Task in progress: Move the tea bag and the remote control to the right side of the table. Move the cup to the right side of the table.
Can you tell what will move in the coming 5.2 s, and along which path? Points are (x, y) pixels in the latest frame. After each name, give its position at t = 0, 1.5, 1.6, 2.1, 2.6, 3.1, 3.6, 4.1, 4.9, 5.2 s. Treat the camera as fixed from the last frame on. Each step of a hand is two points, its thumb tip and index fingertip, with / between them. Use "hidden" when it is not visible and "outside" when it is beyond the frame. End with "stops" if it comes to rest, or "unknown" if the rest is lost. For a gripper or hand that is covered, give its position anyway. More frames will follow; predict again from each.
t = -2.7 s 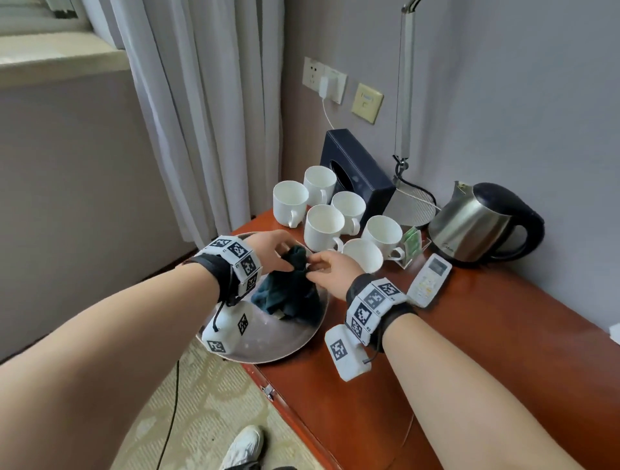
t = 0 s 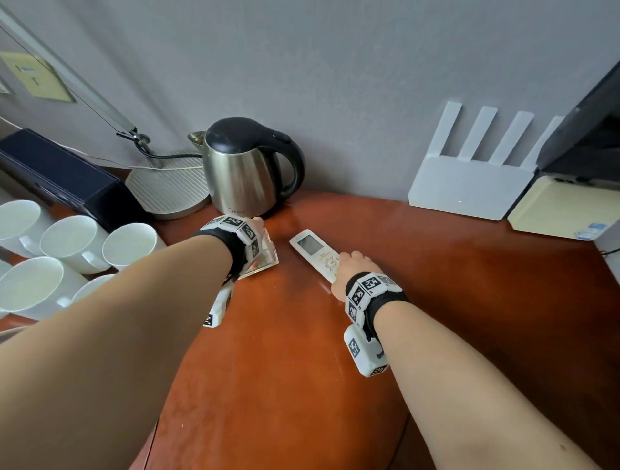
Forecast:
clear holder with green tea bags: (262, 256) (471, 239) (468, 238) (463, 236) (463, 232) (452, 231) stops
white remote control: (318, 255) (508, 248) (505, 247) (493, 246) stops
white cup: (92, 289) (92, 289) (92, 289) (92, 289) (92, 289) (92, 289) (92, 289) (92, 289) (92, 289) (118, 299)
left hand: (250, 270)/(250, 235) (466, 255)/(459, 221) (463, 250)/(456, 219) (456, 246)/(453, 218) (462, 242)/(453, 214) (468, 246)/(461, 203) (441, 260)/(433, 197) (158, 366)/(147, 300) (103, 331)/(60, 277) (127, 324)/(97, 268)
right hand: (330, 280)/(342, 261) (504, 278)/(517, 261) (496, 275)/(510, 258) (485, 262)/(500, 253) (479, 259)/(498, 241) (493, 248)/(510, 225) (464, 251)/(482, 203) (257, 333)/(282, 271) (163, 283)/(166, 237) (139, 274)/(125, 222)

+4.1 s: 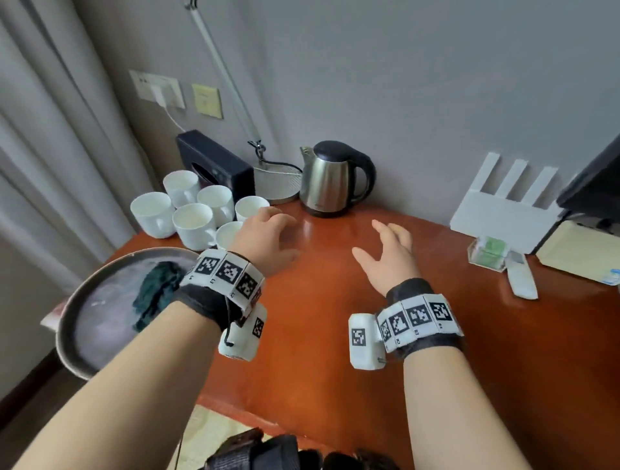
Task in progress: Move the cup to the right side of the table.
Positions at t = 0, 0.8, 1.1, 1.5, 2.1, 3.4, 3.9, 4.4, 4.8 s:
white cup: (229, 235) (229, 235) (244, 238) (250, 241) (263, 253) (567, 313) outside (603, 284) (605, 277)
white cup: (251, 208) (251, 208) (252, 211) (251, 213) (309, 234) outside outside outside outside
left hand: (299, 251)/(296, 218) (243, 247)/(223, 211) (250, 252)/(236, 215) (254, 255)/(237, 224) (265, 261)/(253, 234) (563, 336)/(559, 272) outside/(601, 270) (607, 299)/(580, 261) (609, 292)/(581, 253)
right hand: (356, 247)/(373, 220) (284, 227)/(288, 202) (259, 225)/(254, 193) (252, 228)/(246, 192) (307, 247)/(313, 219) outside outside outside outside

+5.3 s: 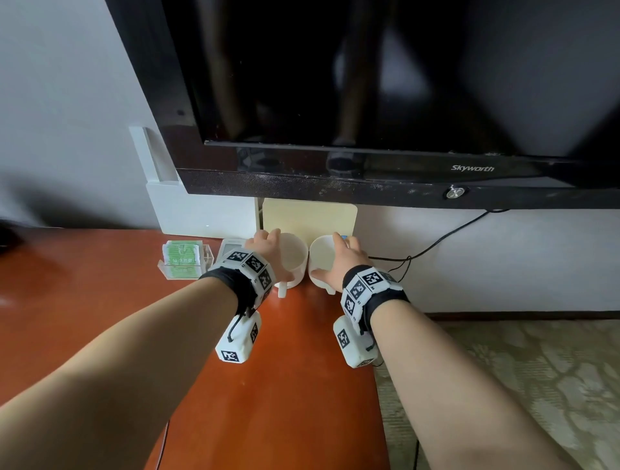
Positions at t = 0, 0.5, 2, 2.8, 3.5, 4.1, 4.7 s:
white cup: outside outside outside outside outside outside (55, 367)
left hand: (294, 277)/(275, 229) (217, 286)/(202, 223) outside outside outside outside outside
right hand: (312, 271)/(334, 235) (246, 265)/(268, 215) outside outside outside outside (48, 387)/(96, 294)

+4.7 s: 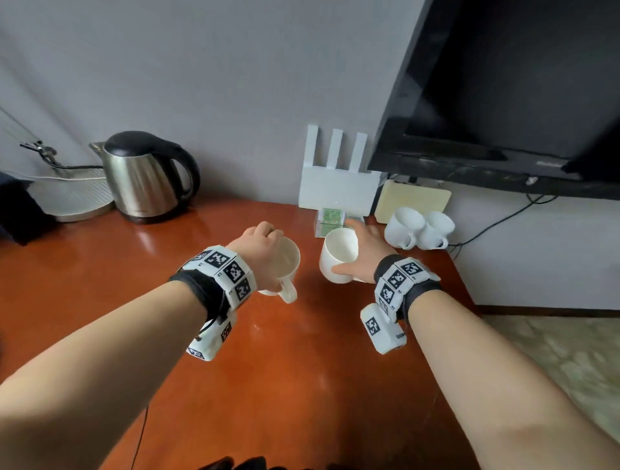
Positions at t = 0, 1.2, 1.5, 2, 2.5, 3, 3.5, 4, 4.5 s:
white cup: (282, 265) (426, 259) stops
white cup: (339, 255) (452, 257) (451, 258) (457, 263) stops
left hand: (286, 282)/(280, 226) (425, 273)/(425, 234) (427, 273)/(428, 233) (422, 261)/(420, 216) (319, 237)/(311, 177) (36, 220)/(10, 158) outside outside outside
right hand: (331, 269)/(345, 220) (442, 267)/(456, 246) (444, 271)/(453, 243) (438, 254)/(455, 217) (324, 227)/(335, 176) (55, 225)/(67, 166) outside outside outside

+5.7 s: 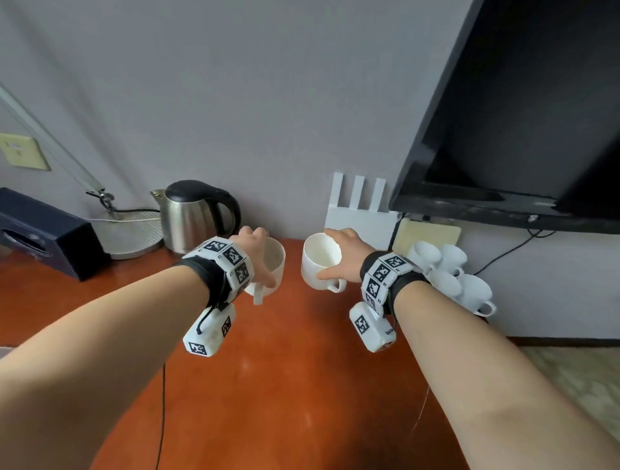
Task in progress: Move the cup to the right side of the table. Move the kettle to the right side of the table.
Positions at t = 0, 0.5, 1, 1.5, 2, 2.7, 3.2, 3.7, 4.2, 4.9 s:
white cup: (268, 266) (396, 309) (448, 335) (465, 336) stops
white cup: (322, 261) (452, 311) (493, 341) (493, 337) stops
steel electric kettle: (195, 217) (195, 217) (195, 217) (195, 217) (195, 217) (195, 217) (195, 217) (195, 217) (196, 220) (279, 227)
left hand: (273, 285)/(261, 238) (408, 327)/(391, 280) (453, 353)/(455, 310) (478, 354)/(470, 309) (478, 345)/(457, 302) (363, 293)/(344, 262) (211, 256)/(187, 225) (170, 219)/(138, 182) (191, 216)/(163, 186) (274, 222)/(254, 190)
right hand: (315, 274)/(324, 228) (455, 324)/(458, 279) (499, 355)/(504, 313) (496, 349)/(510, 318) (497, 347)/(520, 323) (414, 294)/(427, 267) (271, 260)/(279, 231) (220, 206)/(229, 183) (223, 203)/(224, 194) (306, 212)/(306, 204)

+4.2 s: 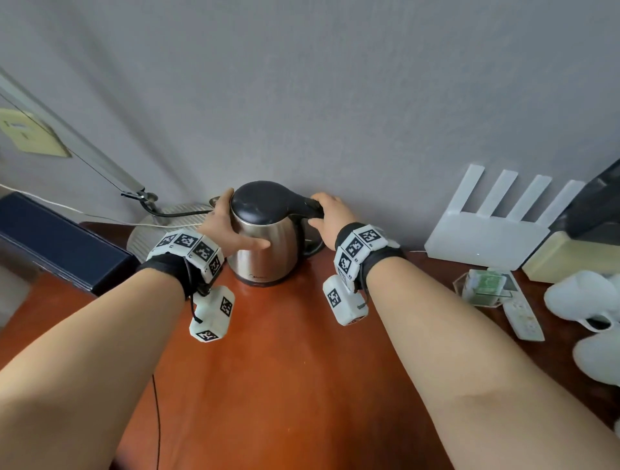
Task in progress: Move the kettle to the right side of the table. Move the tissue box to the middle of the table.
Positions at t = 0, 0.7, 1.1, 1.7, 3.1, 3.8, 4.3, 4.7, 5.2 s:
steel electric kettle: (268, 233) (379, 244) (406, 252) (415, 249) (438, 246) stops
dark blue tissue box: (60, 244) (60, 244) (60, 244) (60, 244) (105, 244) (158, 270) (243, 275) (309, 282) (309, 268)
left hand: (273, 245)/(227, 190) (394, 257)/(357, 198) (432, 264)/(395, 208) (440, 264)/(406, 212) (42, 297)/(26, 252) (61, 311)/(21, 253) (147, 319)/(133, 266) (234, 310)/(221, 255) (256, 263)/(242, 253)
right hand: (315, 220)/(312, 202) (441, 239)/(436, 222) (479, 249)/(474, 231) (484, 248)/(487, 219) (87, 303)/(107, 239) (173, 308)/(163, 259) (272, 312)/(284, 254) (350, 323)/(374, 265) (353, 272)/(369, 275)

